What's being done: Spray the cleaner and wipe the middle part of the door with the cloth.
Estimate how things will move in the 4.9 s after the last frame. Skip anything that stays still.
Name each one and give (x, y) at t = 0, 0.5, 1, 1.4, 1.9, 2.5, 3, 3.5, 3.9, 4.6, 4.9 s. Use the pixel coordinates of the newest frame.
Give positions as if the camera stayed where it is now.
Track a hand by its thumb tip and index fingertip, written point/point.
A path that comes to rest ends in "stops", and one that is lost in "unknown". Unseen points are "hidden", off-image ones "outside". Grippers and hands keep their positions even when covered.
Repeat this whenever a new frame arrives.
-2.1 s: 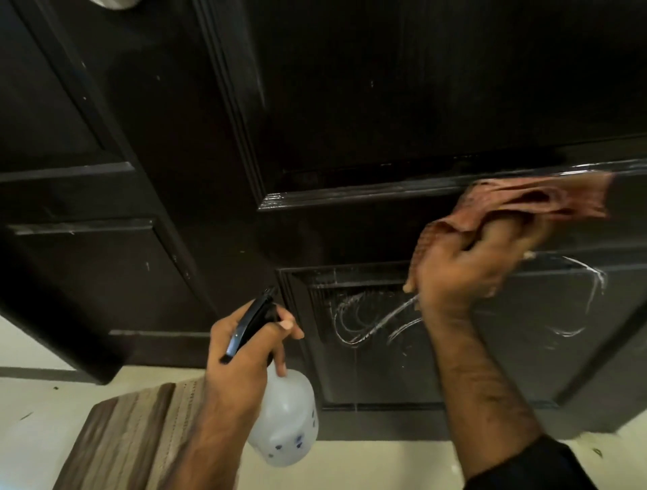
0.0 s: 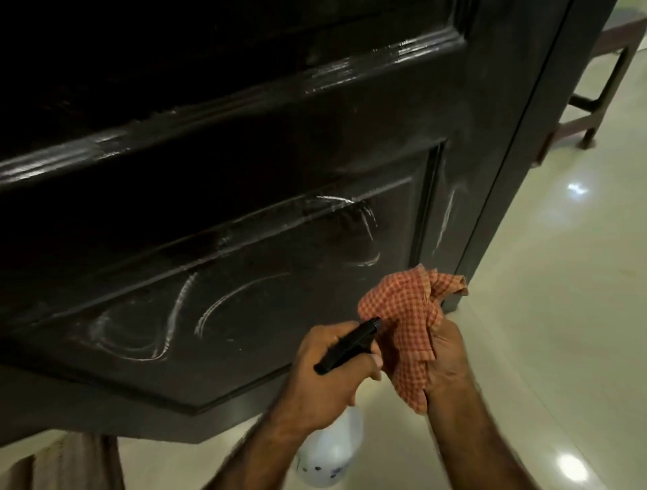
white spray bottle with black trigger: (332, 429) (358, 365) (412, 202) (405, 237) (383, 207) (343, 182) (342, 174) (363, 144) (370, 153) (255, 282) (209, 302)
red checkered cloth: hidden (438, 277) outside outside outside outside outside outside outside (404, 65) (466, 25)
left hand: (380, 357)/(378, 363) (400, 296)/(398, 302) (456, 114)/(456, 125) (443, 147)/(451, 150) (411, 95)/(411, 110) (379, 35)/(377, 59) (384, 18)/(378, 36) outside (424, 5)/(422, 23) (278, 165)/(285, 182) (225, 182)/(235, 200)

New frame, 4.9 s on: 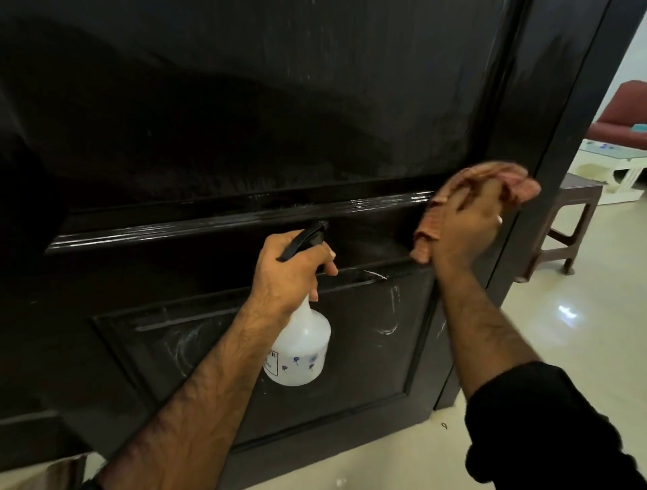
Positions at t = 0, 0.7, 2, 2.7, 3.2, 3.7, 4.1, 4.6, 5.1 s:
white spray bottle with black trigger: (298, 325) (238, 327) (256, 351) (90, 385) (87, 394) (77, 384) (223, 368) (291, 359) (375, 380)
red checkered cloth: (470, 189) (391, 212) (420, 214) (283, 208) (307, 216) (233, 244) (463, 226) (496, 237) (501, 272)
left hand: (325, 251)/(330, 262) (261, 250)/(266, 259) (273, 274)/(278, 278) (101, 288)/(107, 293) (97, 292)/(106, 293) (95, 293)/(104, 293) (242, 289)/(248, 294) (312, 289)/(317, 293) (408, 323)/(407, 337)
right hand: (468, 191)/(483, 180) (378, 240)/(386, 219) (408, 226)/(421, 199) (249, 228)/(261, 214) (299, 222)/(311, 202) (227, 269)/(227, 260) (417, 241)/(415, 235) (456, 246)/(465, 241) (482, 275)/(494, 263)

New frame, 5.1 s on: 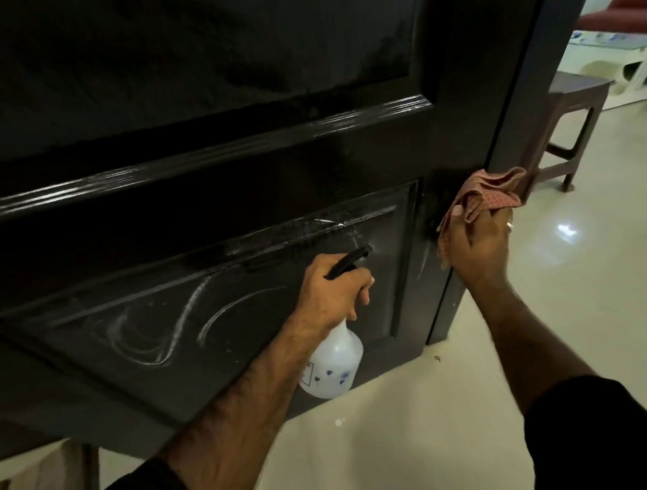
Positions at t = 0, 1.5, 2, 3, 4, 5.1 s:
white spray bottle with black trigger: (335, 341) (361, 333) (369, 361) (367, 380) (361, 392) (358, 410)
red checkered cloth: (480, 199) (448, 200) (451, 202) (409, 329) (398, 333) (403, 340)
left hand: (369, 274)/(368, 290) (388, 278)/(382, 292) (390, 310)/(387, 319) (379, 334)/(384, 338) (370, 344)/(372, 347) (373, 363)/(375, 368)
right hand: (457, 206)/(473, 189) (434, 207)/(452, 196) (434, 221)/(443, 224) (426, 315)/(434, 313) (395, 329)/(413, 319) (398, 341)/(412, 332)

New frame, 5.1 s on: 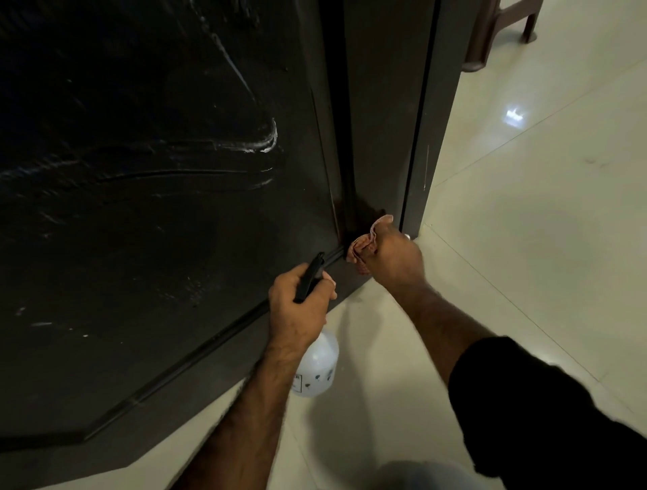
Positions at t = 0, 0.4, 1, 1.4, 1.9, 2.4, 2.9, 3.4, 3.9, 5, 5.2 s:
white spray bottle with black trigger: (316, 349) (318, 341) (311, 332) (305, 348) (271, 363) (249, 380) (246, 405) (221, 460) (237, 439) (220, 439) (216, 453)
red checkered cloth: (367, 243) (387, 161) (402, 217) (368, 233) (355, 280) (334, 286) (313, 282) (312, 323) (307, 330) (248, 366) (212, 366)
left hand: (327, 281)/(330, 287) (334, 280)/(337, 284) (324, 281)/(327, 283) (313, 299)/(317, 301) (283, 312)/(285, 315) (267, 318)/(268, 320) (251, 343)/(253, 344) (240, 388)/(240, 399) (246, 384)/(249, 390) (220, 414)/(221, 406) (214, 431)/(222, 423)
right hand: (360, 247)/(376, 231) (365, 164)/(398, 148) (377, 226)/(390, 218) (359, 249)/(367, 239) (343, 271)/(353, 271) (325, 286)/(327, 282) (290, 299)/(299, 295) (303, 326)/(302, 318) (289, 316)/(297, 309) (250, 364)/(253, 360) (213, 366)/(221, 362)

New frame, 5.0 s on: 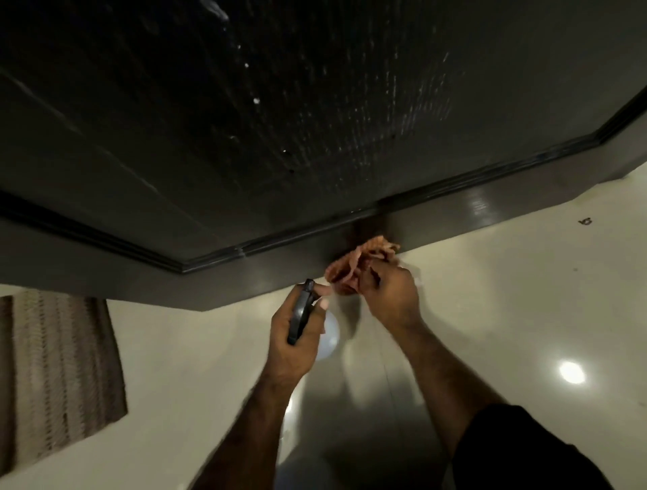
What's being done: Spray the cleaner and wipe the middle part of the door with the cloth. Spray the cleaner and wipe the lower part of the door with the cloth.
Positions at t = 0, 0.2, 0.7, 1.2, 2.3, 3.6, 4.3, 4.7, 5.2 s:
white spray bottle with black trigger: (319, 328) (315, 341) (286, 358) (273, 364) (207, 386) (191, 391) (157, 381) (121, 426) outside
red checkered cloth: (357, 263) (333, 246) (293, 233) (301, 281) (174, 276) (123, 309) (9, 302) (75, 255) (21, 283)
left hand: (323, 302)/(326, 295) (320, 318)/(323, 313) (290, 334)/(295, 328) (279, 337)/(279, 337) (204, 362)/(208, 367) (189, 371)/(190, 370) (149, 342)/(150, 340) (91, 367)/(104, 370) outside
right hand: (362, 261)/(363, 258) (337, 246)/(342, 246) (310, 260)/(314, 264) (305, 282)/(305, 274) (194, 277)/(195, 267) (143, 299)/(144, 301) (38, 269)/(17, 263) (133, 277)/(52, 257) (39, 364)/(60, 304)

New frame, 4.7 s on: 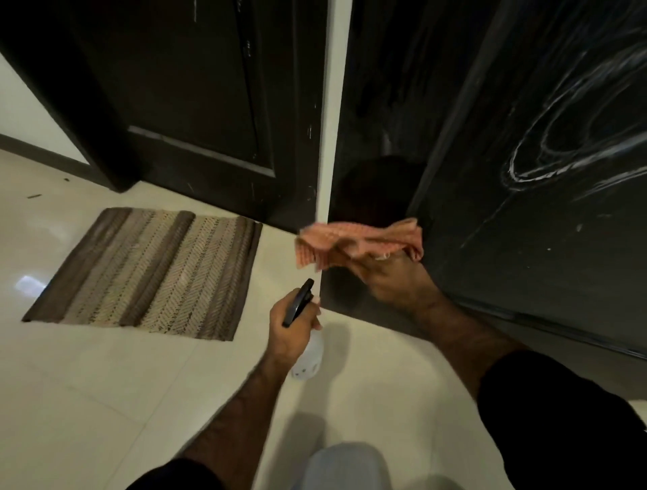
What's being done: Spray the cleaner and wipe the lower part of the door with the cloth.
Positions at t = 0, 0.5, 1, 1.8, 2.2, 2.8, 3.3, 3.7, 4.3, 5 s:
white spray bottle with black trigger: (306, 343) (283, 313) (297, 285) (271, 217) (265, 185) (304, 79) (444, 97) (434, 104) (608, 85) outside
red checkered cloth: (357, 240) (335, 240) (423, 97) (507, 36) (454, 20) outside outside outside outside outside
left hand: (313, 300)/(315, 306) (295, 262)/(297, 260) (310, 224)/(313, 226) (299, 131)/(302, 133) (292, 71)/(303, 82) outside outside outside outside outside
right hand: (370, 268)/(352, 236) (326, 283)/(328, 258) (358, 179)/(354, 140) (457, 75)/(446, 24) (448, 66)/(421, 11) outside outside outside outside outside

